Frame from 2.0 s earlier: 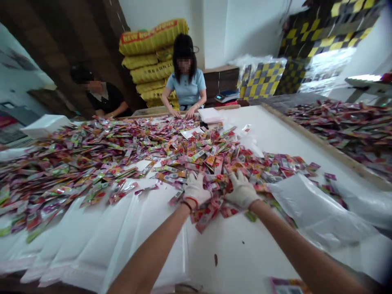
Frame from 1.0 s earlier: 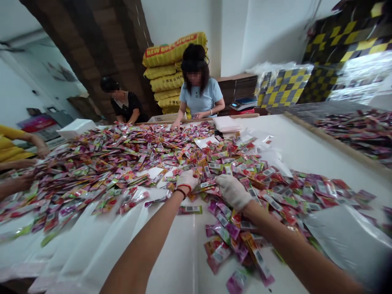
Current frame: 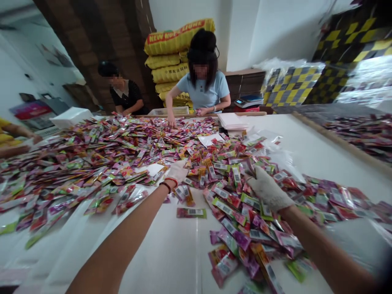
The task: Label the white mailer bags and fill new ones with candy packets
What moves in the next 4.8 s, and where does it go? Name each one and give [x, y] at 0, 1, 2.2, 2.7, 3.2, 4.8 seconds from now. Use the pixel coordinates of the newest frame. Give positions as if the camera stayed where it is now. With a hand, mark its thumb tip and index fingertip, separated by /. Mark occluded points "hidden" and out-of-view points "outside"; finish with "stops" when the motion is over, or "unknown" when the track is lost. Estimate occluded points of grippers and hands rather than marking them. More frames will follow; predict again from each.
bunch of colorful candy packets: [239, 214] [237, 225] [245, 227] [233, 223] [234, 230] [250, 229]
right hand: [244, 175]/[246, 176] [224, 197]/[225, 194] [250, 172]/[250, 174] [231, 200]/[227, 196] [218, 200]/[222, 203] [268, 213]/[274, 220]

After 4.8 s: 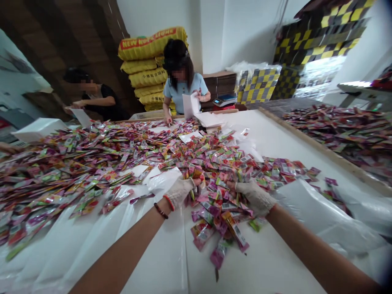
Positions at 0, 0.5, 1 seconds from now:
bunch of colorful candy packets: [216, 200] [216, 201] [224, 201]
left hand: [205, 179]/[206, 178] [199, 188]/[198, 181] [210, 194]/[210, 193]
right hand: [227, 185]/[233, 190] [248, 203]/[245, 200] [244, 201]/[242, 196]

